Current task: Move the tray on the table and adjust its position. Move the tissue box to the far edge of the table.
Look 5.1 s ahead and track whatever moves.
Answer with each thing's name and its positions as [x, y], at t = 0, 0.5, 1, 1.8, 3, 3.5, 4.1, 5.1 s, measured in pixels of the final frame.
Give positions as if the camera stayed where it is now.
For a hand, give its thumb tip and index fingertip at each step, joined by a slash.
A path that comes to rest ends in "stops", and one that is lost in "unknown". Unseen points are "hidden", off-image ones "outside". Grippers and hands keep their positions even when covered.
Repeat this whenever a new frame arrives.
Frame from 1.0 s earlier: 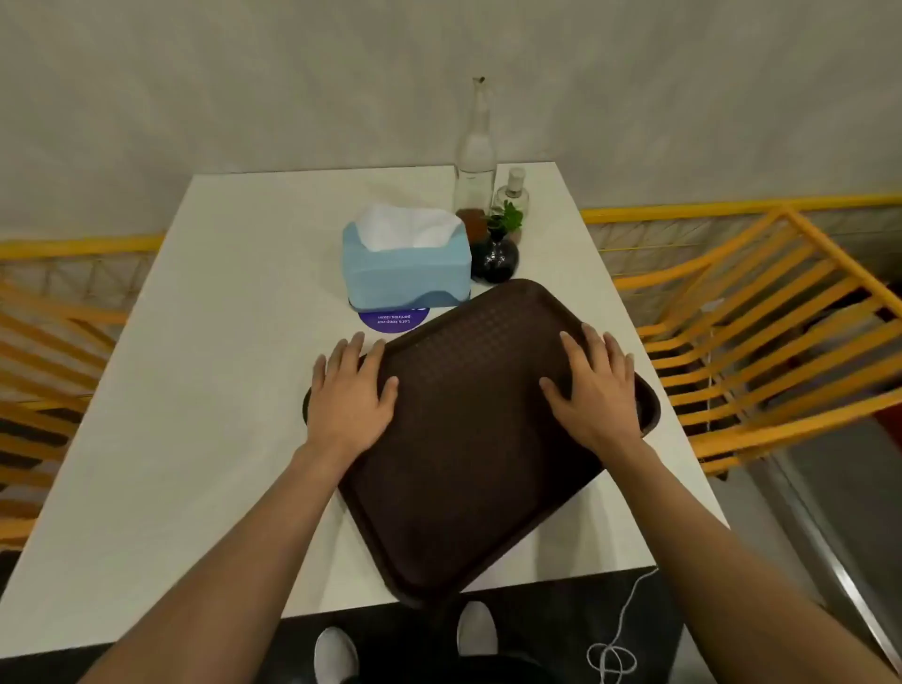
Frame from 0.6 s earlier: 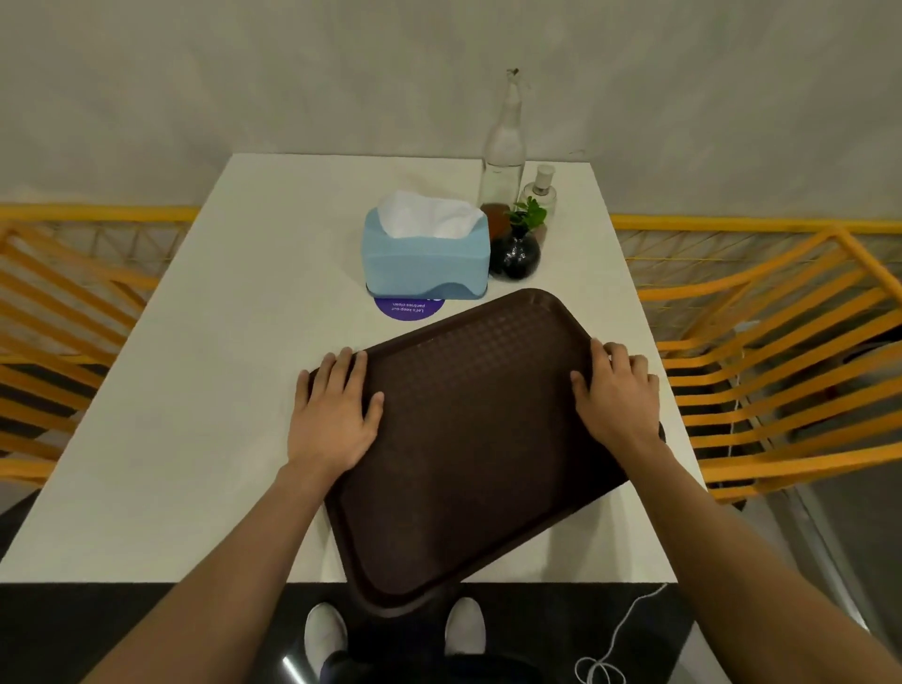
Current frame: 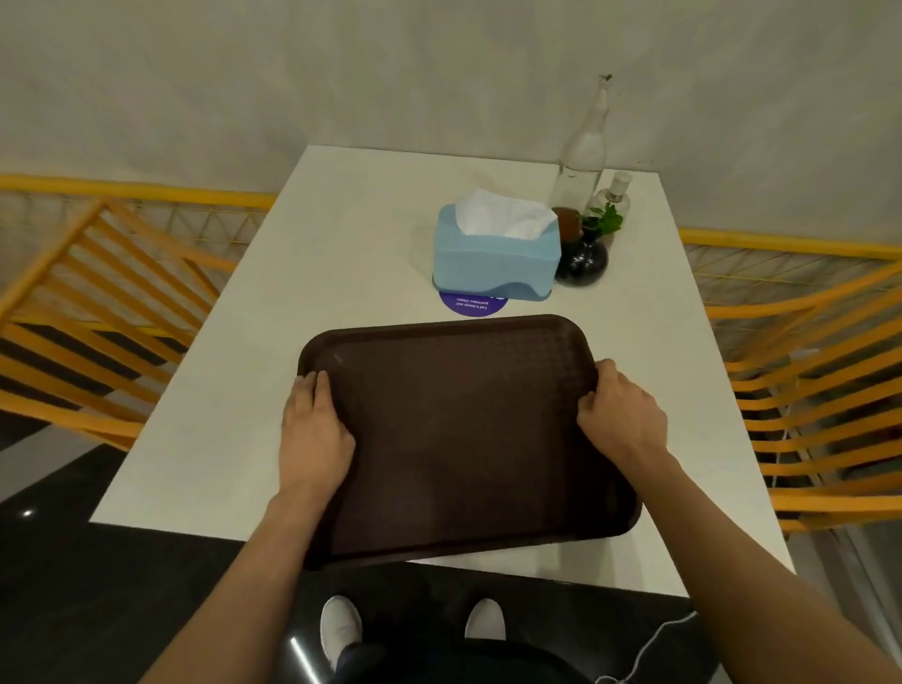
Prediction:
dark brown plastic tray: [458, 433] [402, 434] [357, 414] [320, 387] [309, 336] [309, 340] [312, 334] [310, 326]
left hand: [328, 421]/[317, 377] [273, 383]/[292, 332] [237, 407]/[208, 372] [224, 393]/[208, 353] [209, 314]/[209, 293] [207, 317]/[209, 294] [212, 312]/[213, 291] [429, 266]/[402, 222]
right hand: [591, 394]/[599, 381] [466, 349]/[466, 318] [443, 342]/[452, 325] [407, 363]/[432, 341] [391, 331]/[417, 314] [395, 341]/[417, 320] [399, 332]/[421, 312] [499, 261]/[550, 231]

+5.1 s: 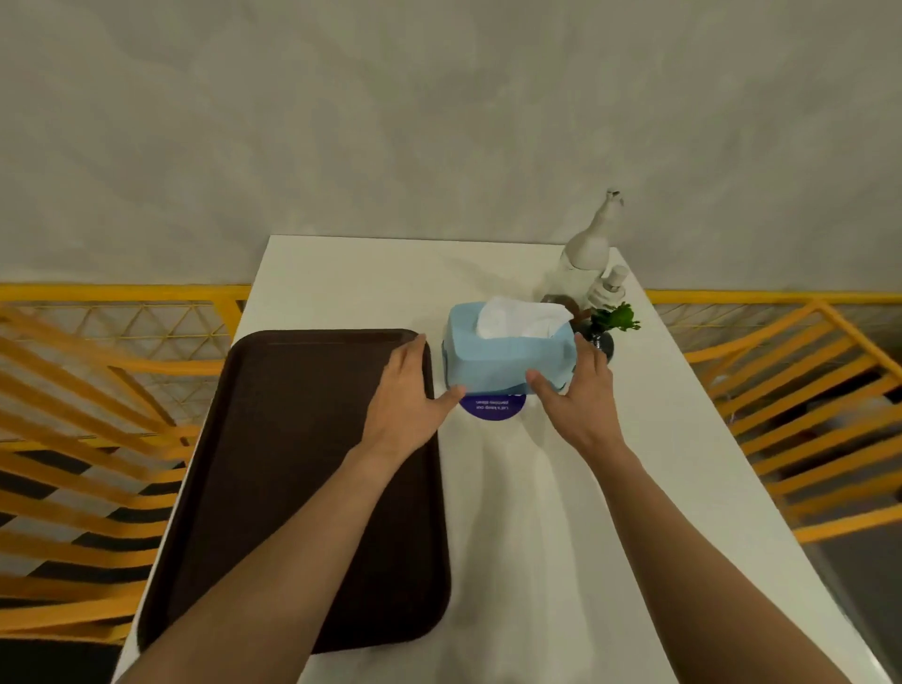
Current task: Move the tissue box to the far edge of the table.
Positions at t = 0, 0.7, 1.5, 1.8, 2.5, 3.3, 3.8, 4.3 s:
light blue tissue box: [509, 347] [509, 341] [474, 297] [437, 284] [326, 274] [311, 252] [310, 235] [307, 229]
left hand: [463, 386]/[420, 336] [476, 358]/[459, 337] [433, 300]/[419, 278] [405, 290]/[390, 272] [293, 283]/[274, 267] [274, 258]/[257, 239] [273, 239]/[261, 218] [271, 233]/[259, 212]
right hand: [531, 370]/[573, 334] [534, 365]/[563, 338] [509, 317]/[531, 300] [472, 301]/[488, 285] [357, 284]/[376, 264] [342, 260]/[366, 238] [344, 243]/[367, 225] [340, 236]/[364, 218]

